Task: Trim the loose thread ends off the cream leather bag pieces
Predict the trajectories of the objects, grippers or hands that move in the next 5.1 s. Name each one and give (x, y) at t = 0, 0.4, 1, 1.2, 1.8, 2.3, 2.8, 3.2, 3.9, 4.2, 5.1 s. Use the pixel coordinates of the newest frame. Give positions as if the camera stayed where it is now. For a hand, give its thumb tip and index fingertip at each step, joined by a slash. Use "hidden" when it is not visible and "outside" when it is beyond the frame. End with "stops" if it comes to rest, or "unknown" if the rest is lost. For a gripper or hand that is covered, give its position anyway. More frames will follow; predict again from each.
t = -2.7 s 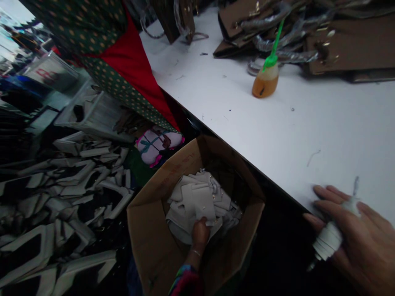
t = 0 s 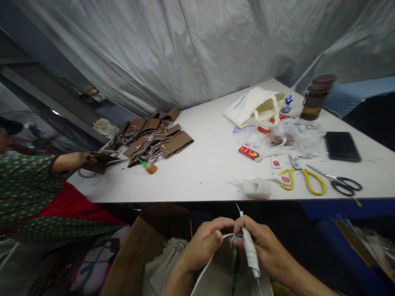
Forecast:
white-wrapped pointed hand tool: (249, 248) (255, 234) (286, 203) (281, 201) (274, 198) (276, 196) (275, 198) (274, 201) (278, 196) (273, 196) (267, 196)
cream leather bag piece: (230, 271) (241, 255) (246, 235) (247, 232) (249, 233) (254, 238) (256, 242) (254, 240) (245, 236) (240, 233) (241, 235)
left hand: (220, 232)/(239, 228) (243, 235)/(248, 225) (239, 214)/(237, 219) (240, 212)/(238, 217) (244, 213)/(243, 216) (249, 219)/(250, 220) (251, 221)/(252, 223) (249, 220)/(249, 223) (238, 208)/(235, 212) (233, 205)/(231, 207) (235, 206)/(234, 209)
right hand: (235, 240)/(240, 242) (241, 224)/(245, 230) (265, 194)/(262, 192) (261, 193)/(260, 192) (257, 190)/(256, 189) (261, 195)/(259, 207) (260, 199)/(260, 213) (258, 201)/(258, 214) (260, 190)/(258, 190) (258, 189)/(256, 190) (251, 196)/(249, 204)

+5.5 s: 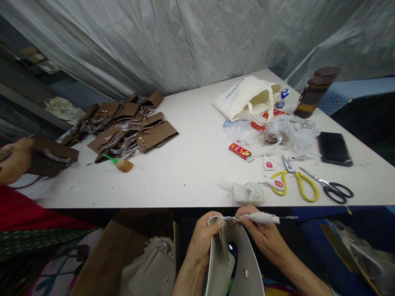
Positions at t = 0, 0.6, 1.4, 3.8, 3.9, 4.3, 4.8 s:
white-wrapped pointed hand tool: (262, 218) (271, 257) (236, 256) (247, 283) outside (250, 289) (253, 251)
cream leather bag piece: (233, 258) (232, 264) (234, 295) outside outside outside (224, 285)
left hand: (223, 219)/(221, 220) (221, 222)/(218, 224) (219, 245)/(215, 235) unknown
right hand: (241, 215)/(238, 223) (248, 236)/(236, 229) (217, 255)/(221, 250) (231, 265)/(233, 273) (230, 276)/(232, 287) (225, 273)/(236, 282) (231, 239)/(235, 242)

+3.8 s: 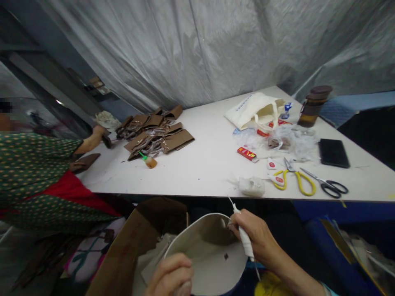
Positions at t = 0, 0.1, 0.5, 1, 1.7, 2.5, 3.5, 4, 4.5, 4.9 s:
white-wrapped pointed hand tool: (244, 238) (243, 245) (246, 237) (251, 219) (283, 196) (268, 190) (264, 194) (269, 207) (259, 196) (277, 199)
cream leather bag piece: (207, 253) (213, 258) (215, 256) (228, 240) (230, 228) (230, 229) (231, 233) (231, 233) (231, 237) (229, 236)
right hand: (233, 226)/(234, 232) (232, 230)/(233, 238) (228, 228)/(236, 232) (235, 211)/(237, 214) (263, 189)/(262, 189) (253, 186)/(253, 187) (249, 192)/(248, 203) (251, 200)/(246, 208) (244, 194)/(245, 206) (259, 192)/(253, 196)

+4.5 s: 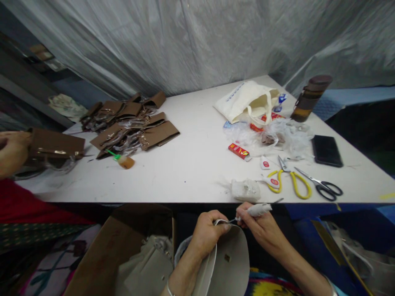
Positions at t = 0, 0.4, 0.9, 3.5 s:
white-wrapped pointed hand tool: (257, 210) (281, 216) (265, 237) (272, 247)
right hand: (240, 208)/(240, 221) (259, 207)/(251, 209) (244, 219)/(239, 218) (246, 234)/(248, 231)

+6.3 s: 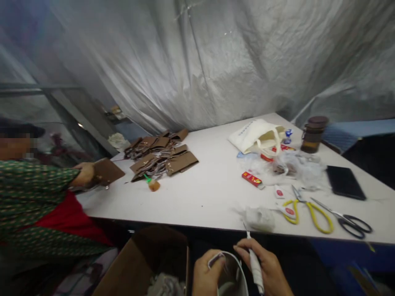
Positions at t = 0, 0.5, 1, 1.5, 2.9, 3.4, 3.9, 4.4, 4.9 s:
white-wrapped pointed hand tool: (255, 266) (303, 251) (283, 227) (281, 226) (272, 229) (292, 233) (280, 226) (283, 222) (272, 233)
cream leather bag piece: (230, 276) (202, 267) (255, 271) (255, 271) (265, 287) (254, 279) (250, 280) (250, 286) (251, 289)
left hand: (227, 255)/(228, 260) (210, 230)/(208, 240) (249, 252)/(249, 254) (249, 252)/(251, 254) (257, 262)/(259, 264) (245, 251)/(246, 254) (242, 254)/(240, 258) (244, 256)/(241, 256) (245, 257)/(244, 259)
right hand: (239, 251)/(237, 253) (276, 232)/(270, 228) (266, 220)/(264, 220) (263, 219)/(262, 218) (259, 230)/(266, 247) (269, 223)/(266, 228) (264, 219)/(261, 220) (265, 219)/(262, 227) (255, 233)/(256, 248)

